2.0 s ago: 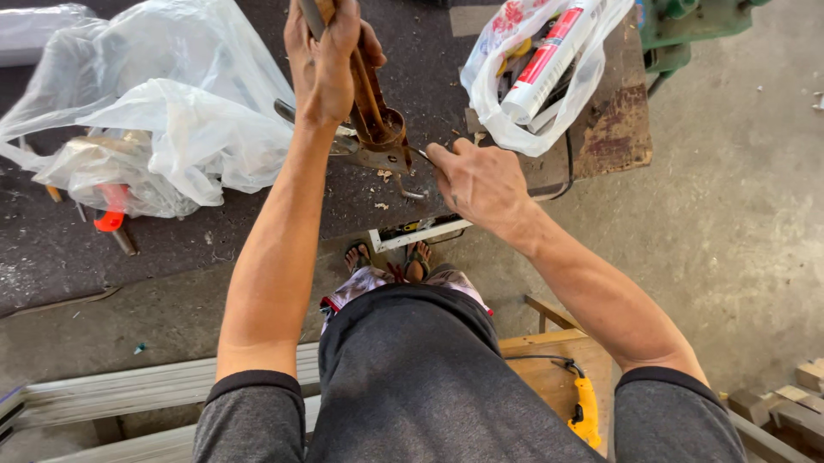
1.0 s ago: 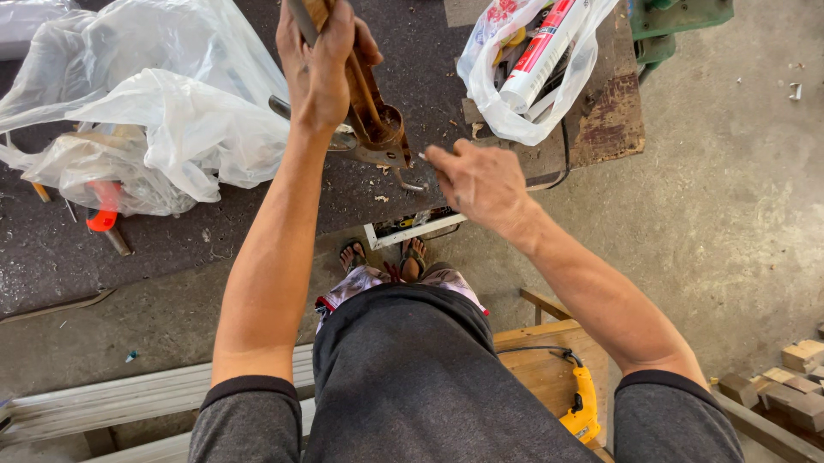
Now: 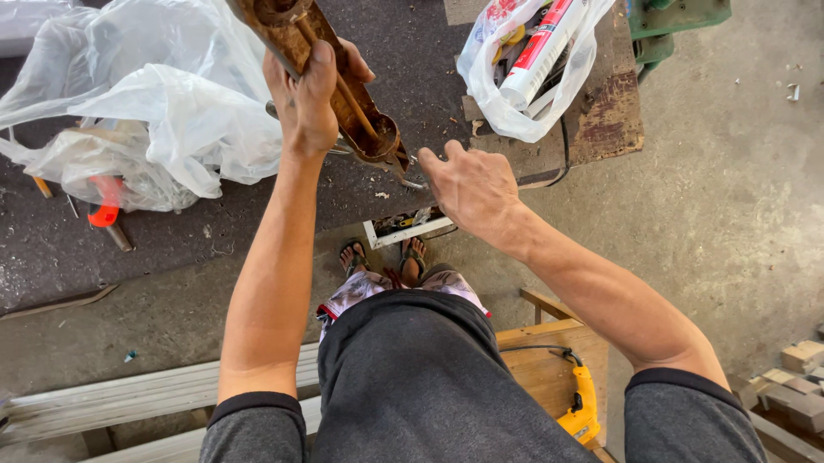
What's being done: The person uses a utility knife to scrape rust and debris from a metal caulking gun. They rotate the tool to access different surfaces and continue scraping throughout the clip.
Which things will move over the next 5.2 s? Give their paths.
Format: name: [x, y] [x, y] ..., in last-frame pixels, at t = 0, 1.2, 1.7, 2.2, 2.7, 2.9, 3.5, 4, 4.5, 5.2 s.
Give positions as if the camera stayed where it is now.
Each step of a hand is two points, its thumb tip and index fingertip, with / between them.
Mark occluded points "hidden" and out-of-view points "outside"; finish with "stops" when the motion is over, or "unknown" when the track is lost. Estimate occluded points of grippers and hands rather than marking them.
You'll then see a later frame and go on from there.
rusty metal caulking gun: [345, 100] [532, 50] [643, 244] [632, 190] [623, 200] [676, 212] [710, 215] [218, 307] [177, 370] [184, 319]
yellow and black utility knife: [417, 161] [510, 261] [538, 341] [538, 356] [557, 356] [558, 348] [551, 320] [553, 239] [477, 188] [478, 112]
left hand: [322, 48]/[340, 48] [562, 70]/[528, 12] [690, 274]/[694, 260] [608, 242]/[615, 248] [591, 247]/[595, 244] [640, 254]/[654, 253] [717, 240]/[770, 186] [139, 345]/[124, 319] [114, 410]/[100, 395] [113, 351]/[108, 329]
right hand: [434, 175]/[436, 162] [499, 255]/[503, 231] [533, 293]/[534, 283] [534, 328]/[545, 319] [553, 327]/[569, 319] [553, 324]/[568, 313] [539, 296]/[545, 288] [543, 247]/[549, 201] [496, 184]/[495, 188] [480, 128]/[470, 100]

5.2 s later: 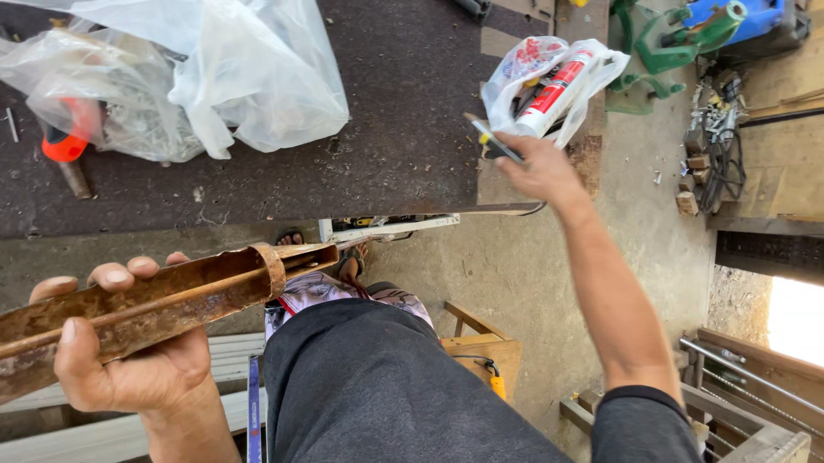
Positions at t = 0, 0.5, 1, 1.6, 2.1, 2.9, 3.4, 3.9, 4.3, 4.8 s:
rusty metal caulking gun: [180, 300] [211, 277] [237, 247] [316, 236] [359, 246] [433, 265] [428, 248] [427, 221] [450, 206] [471, 201]
yellow and black utility knife: [498, 145] [514, 191] [533, 235] [464, 278] [432, 271] [429, 255] stops
left hand: [86, 329]/[80, 300] [127, 297]/[124, 270] [133, 257]/[152, 224] [248, 261]/[274, 205] [335, 281]/[340, 225] [461, 293]/[446, 243] [456, 274]/[445, 223] [455, 251]/[449, 200] [478, 234]/[467, 189] [498, 231]/[488, 188]
right hand: [498, 160]/[493, 133] [522, 210]/[507, 189] [544, 252]/[524, 230] [458, 294]/[461, 248] [434, 285]/[424, 244] [432, 275]/[419, 232] [432, 268]/[421, 233] [428, 262]/[420, 228] [429, 271]/[428, 233] [422, 264]/[423, 226]

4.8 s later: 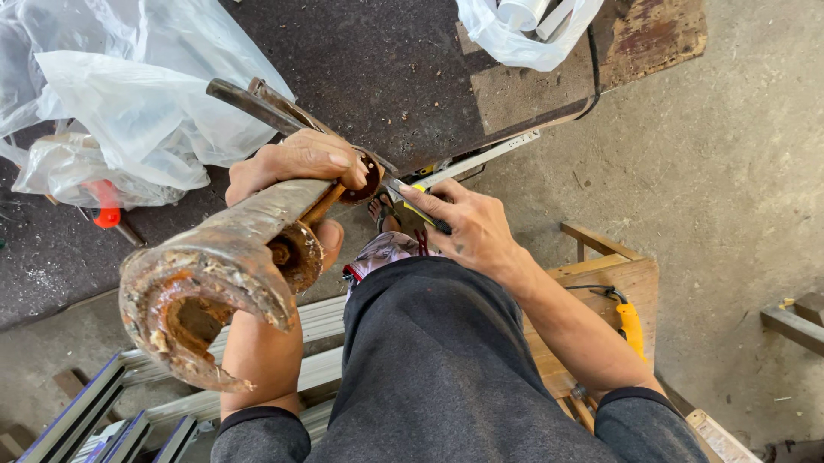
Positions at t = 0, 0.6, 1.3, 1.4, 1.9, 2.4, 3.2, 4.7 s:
rusty metal caulking gun: [296, 199] [310, 178] [309, 164] [304, 164] [360, 205] [366, 195] [330, 199] [322, 215]
yellow and black utility knife: [425, 210] [424, 208] [420, 210] [415, 212] [474, 239] [468, 216] [453, 211] [394, 183]
left hand: [348, 224]/[339, 164] [353, 209]/[347, 145] [346, 189]/[335, 133] [342, 188]/[331, 132] [368, 276]/[387, 148] [361, 222]/[383, 151] [379, 243]/[327, 160] [364, 286]/[309, 213]
right hand: [419, 227]/[399, 188] [425, 224]/[403, 185] [418, 234]/[400, 185] [422, 234]/[401, 188] [464, 260]/[454, 195] [456, 242]/[461, 168] [459, 246]/[453, 180] [412, 217]/[388, 193]

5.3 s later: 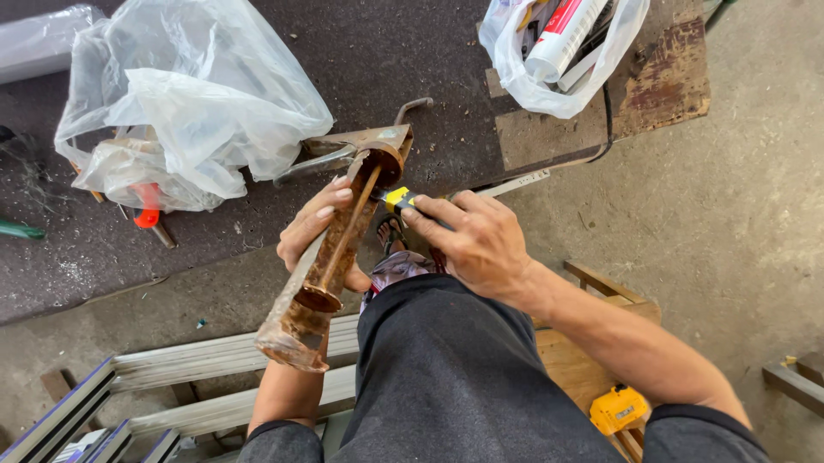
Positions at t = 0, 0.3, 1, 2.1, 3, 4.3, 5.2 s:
rusty metal caulking gun: [348, 225] [352, 227] [333, 215] [325, 182] [325, 192] [320, 71] [294, 72]
yellow and black utility knife: [412, 206] [416, 198] [405, 193] [389, 167] [386, 192] [445, 112] [424, 83]
left hand: [370, 292]/[330, 212] [375, 296]/[334, 215] [363, 272]/[319, 191] [359, 229]/[306, 150] [357, 240]/[310, 163] [316, 67]/[337, 45] [305, 92]/[315, 38]
right hand: [431, 231]/[404, 212] [448, 228]/[423, 211] [429, 219]/[396, 198] [421, 213]/[382, 175] [424, 223]/[381, 184] [459, 132]/[449, 99] [433, 100]/[432, 77]

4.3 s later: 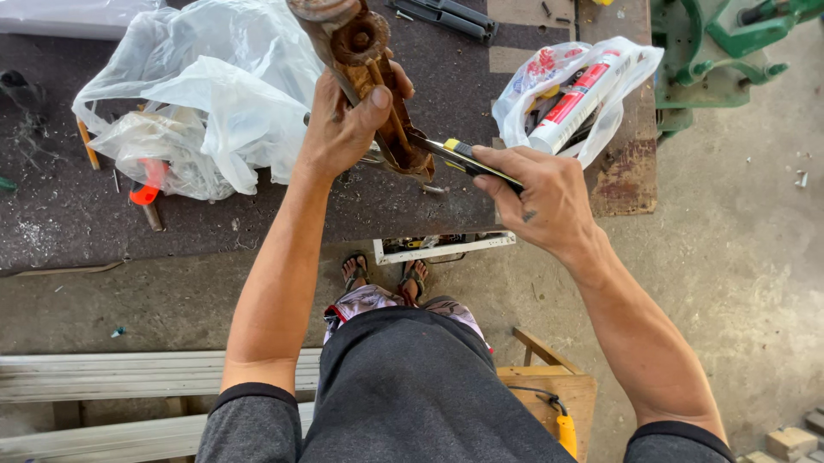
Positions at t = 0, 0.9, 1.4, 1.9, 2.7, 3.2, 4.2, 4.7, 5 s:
rusty metal caulking gun: [380, 103] [358, 98] [352, 101] [353, 92] [355, 94] [352, 101] [369, 92] [362, 94] [363, 99]
yellow and black utility knife: [470, 161] [456, 134] [453, 138] [451, 138] [451, 132] [450, 122] [456, 108] [459, 104] [457, 112]
left hand: [386, 98]/[394, 87] [370, 116]/[377, 77] [363, 114]/[378, 91] [361, 108]/[372, 77] [354, 108]/[361, 74] [361, 115]/[367, 77] [375, 110]/[380, 69] [375, 116]/[380, 71] [376, 117]/[382, 72]
right hand: [478, 179]/[476, 151] [462, 149]/[463, 131] [450, 162]/[450, 142] [451, 163]/[449, 138] [459, 147]/[453, 134] [470, 136]/[459, 130] [478, 118]/[469, 108] [484, 114]/[476, 102] [484, 116]/[472, 113]

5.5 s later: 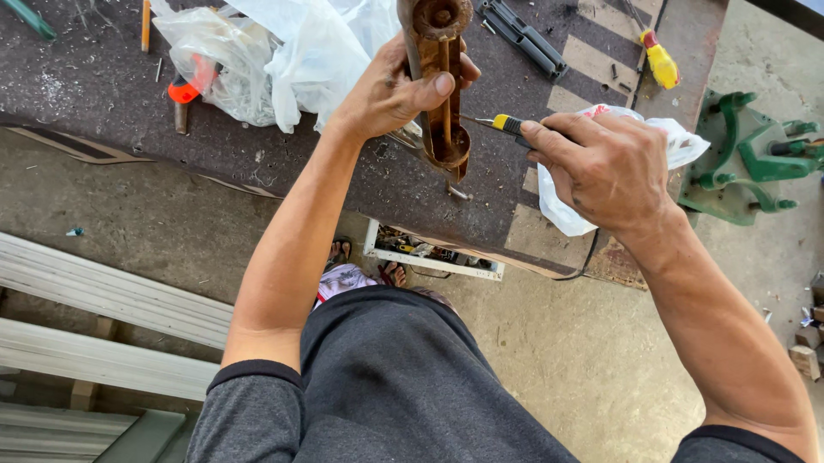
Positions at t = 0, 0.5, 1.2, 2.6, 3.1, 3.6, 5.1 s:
rusty metal caulking gun: [442, 75] [445, 68] [451, 68] [449, 66] [447, 72] [446, 72] [397, 240]
yellow and black utility knife: [516, 127] [520, 130] [522, 127] [517, 135] [516, 134] [515, 133] [486, 246]
left hand: [451, 92]/[464, 54] [462, 88]/[471, 32] [473, 79]/[479, 25] [469, 76]/[478, 22] [471, 74]/[478, 25] [467, 77]/[475, 22] [282, 314]/[345, 306]
right hand: [531, 154]/[528, 135] [532, 150]/[535, 136] [531, 148]/[528, 132] [526, 162]/[524, 137] [522, 160]/[522, 138] [522, 161]/[522, 138] [490, 266]/[497, 234]

